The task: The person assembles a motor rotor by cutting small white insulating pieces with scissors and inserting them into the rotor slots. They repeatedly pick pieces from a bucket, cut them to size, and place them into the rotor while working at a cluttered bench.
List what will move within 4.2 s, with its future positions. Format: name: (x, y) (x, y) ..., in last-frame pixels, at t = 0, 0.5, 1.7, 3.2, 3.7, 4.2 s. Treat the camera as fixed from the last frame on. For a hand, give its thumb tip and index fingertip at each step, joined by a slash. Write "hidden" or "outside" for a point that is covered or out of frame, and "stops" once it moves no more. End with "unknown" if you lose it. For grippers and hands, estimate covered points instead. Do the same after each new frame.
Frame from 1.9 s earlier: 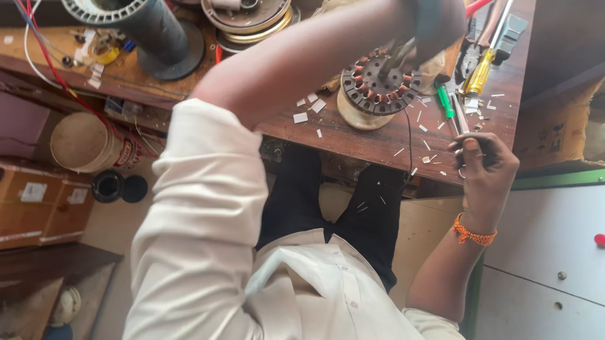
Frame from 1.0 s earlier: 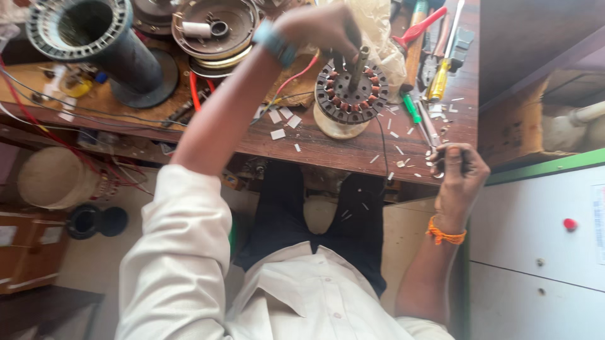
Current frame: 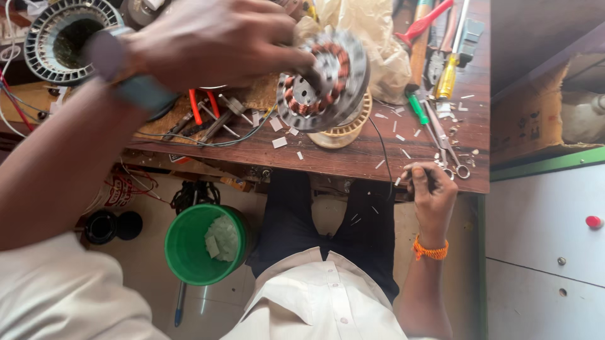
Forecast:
copper-wound motor rotor with shaft: (323, 80) (246, 224) (414, 199) hidden hidden hidden
cream plastic spool: (342, 127) (340, 113) (395, 28) hidden hidden hidden
green bucket: (205, 244) (205, 244) (205, 244) (201, 243) (189, 245) (85, 328)
left hand: (274, 59)/(303, 60) (212, 210)/(243, 192) (384, 198)/(394, 201) (252, 244)/(245, 243) (242, 251)/(232, 243) (146, 325)/(128, 332)
right hand: (416, 166)/(408, 169) (371, 113)/(373, 94) (408, 247)/(419, 157) unknown

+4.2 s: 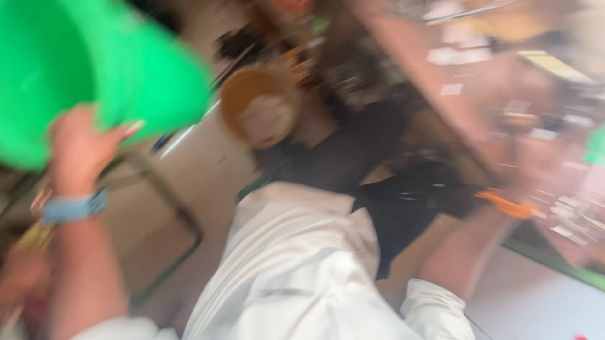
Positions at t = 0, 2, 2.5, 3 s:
green bucket: (85, 76) (178, 90) stops
yellow bucket with paper label and white pieces: (258, 107) (249, 64) (110, 94) (193, 117)
left hand: (141, 125)/(119, 117) (266, 125)/(275, 107) (175, 131)/(170, 120) (248, 146)/(248, 126)

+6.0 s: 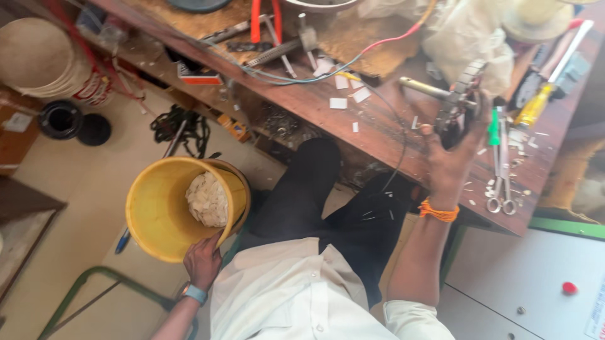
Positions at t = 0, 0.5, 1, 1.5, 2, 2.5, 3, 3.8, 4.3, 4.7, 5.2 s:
copper-wound motor rotor with shaft: (460, 104) (458, 94) (450, 98) (455, 95) (438, 117) stops
yellow bucket with white pieces: (184, 210) (224, 174) stops
small white insulating piece: hidden hidden hidden hidden hidden hidden hidden (460, 192) (455, 203) (427, 222) (389, 239)
left hand: (215, 247)/(221, 230) (234, 175)/(237, 174) (283, 176)/(279, 172) (289, 177)/(285, 175) (239, 174)/(239, 171) (475, 176)/(475, 169) (465, 176)/(485, 165) (374, 174)/(378, 171) (358, 200)/(363, 198) (398, 244)/(425, 225) (370, 251)/(392, 244)
right hand: (420, 131)/(484, 99) (415, 126)/(478, 89) (408, 129)/(462, 98) (416, 131)/(460, 110) (482, 151)/(481, 141) (499, 276)/(497, 268) (500, 255)/(494, 248) (461, 205)/(471, 185) (448, 214)/(458, 206) (427, 223)/(435, 217) (391, 238)/(395, 238)

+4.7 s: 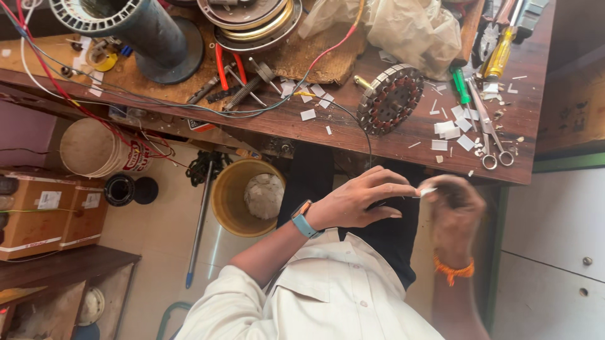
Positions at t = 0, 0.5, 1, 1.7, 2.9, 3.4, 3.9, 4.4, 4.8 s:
copper-wound motor rotor with shaft: (389, 99) (389, 99) (389, 99) (389, 99) (389, 99) (389, 99) (399, 89) (402, 98) (395, 98)
small white insulating piece: (426, 192) (387, 216) (386, 190) (384, 169) (383, 192) (405, 120) hidden hidden hidden
left hand: (396, 219)/(413, 195) (371, 231)/(385, 220) (382, 187)/(371, 187) (379, 158)/(384, 168) (384, 197)/(370, 194) (372, 126)/(372, 121) (382, 106)/(386, 75) (403, 87)/(388, 78) (389, 94)/(376, 68)
right hand: (427, 192)/(432, 185) (391, 215)/(395, 214) (379, 194)/(393, 183) (417, 171)/(400, 168) (379, 202)/(389, 192) (408, 125)/(412, 127) (392, 86)/(397, 87) (454, 154)/(454, 146) (420, 175)/(439, 149)

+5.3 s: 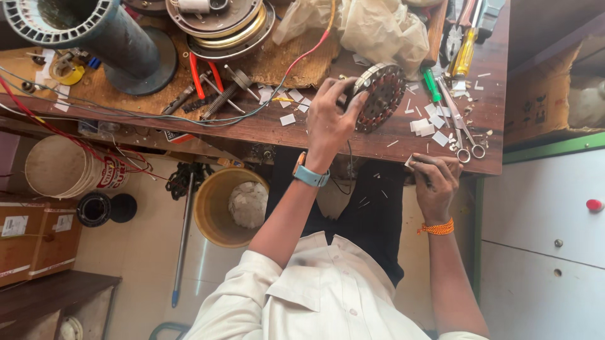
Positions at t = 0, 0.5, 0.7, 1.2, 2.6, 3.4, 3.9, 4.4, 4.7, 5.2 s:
small white insulating piece: (410, 162) (418, 163) (425, 163) (390, 181) hidden hidden hidden hidden hidden hidden
small white insulating piece: hidden hidden hidden hidden hidden hidden (467, 136) (408, 194) (444, 144) hidden
left hand: (365, 96)/(357, 79) (380, 77)/(363, 69) (373, 119)/(367, 98) (379, 202)/(383, 183) (385, 223)/(385, 225) (378, 228)/(378, 231) (386, 209)/(389, 211) (406, 186)/(408, 182) (376, 180)/(391, 193) (383, 151)/(408, 160)
right hand: (408, 166)/(412, 165) (418, 165)/(424, 165) (426, 165)/(430, 160) (389, 181)/(397, 182) (455, 129)/(467, 118) (446, 122)/(446, 111) (471, 137)/(473, 126) (415, 180)/(403, 169) (452, 134)/(453, 128) (425, 151)/(434, 120)

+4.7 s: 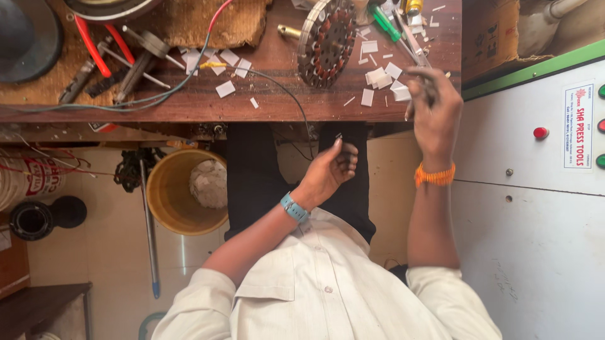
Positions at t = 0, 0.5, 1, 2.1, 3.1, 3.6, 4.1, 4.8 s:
yellow bucket with white pieces: (188, 192) (188, 192) (188, 192) (188, 192) (188, 192) (196, 186) (136, 223) (77, 314)
handful of white insulating pieces: (383, 78) (380, 85) (370, 82) (339, 135) (179, 192) hidden hidden hidden
left hand: (337, 140)/(353, 151) (340, 108)/(367, 113) (334, 109)/(361, 111) (331, 121)/(354, 119) (156, 181)/(171, 172) (238, 208)/(234, 197) (175, 260)/(173, 247) outside
right hand: (409, 81)/(409, 73) (383, 103)/(389, 67) (378, 66)/(373, 57) (336, 152)/(337, 145) (410, 126)/(396, 117) (396, 128)/(389, 137) (277, 163)/(276, 175) (206, 176)/(215, 156)

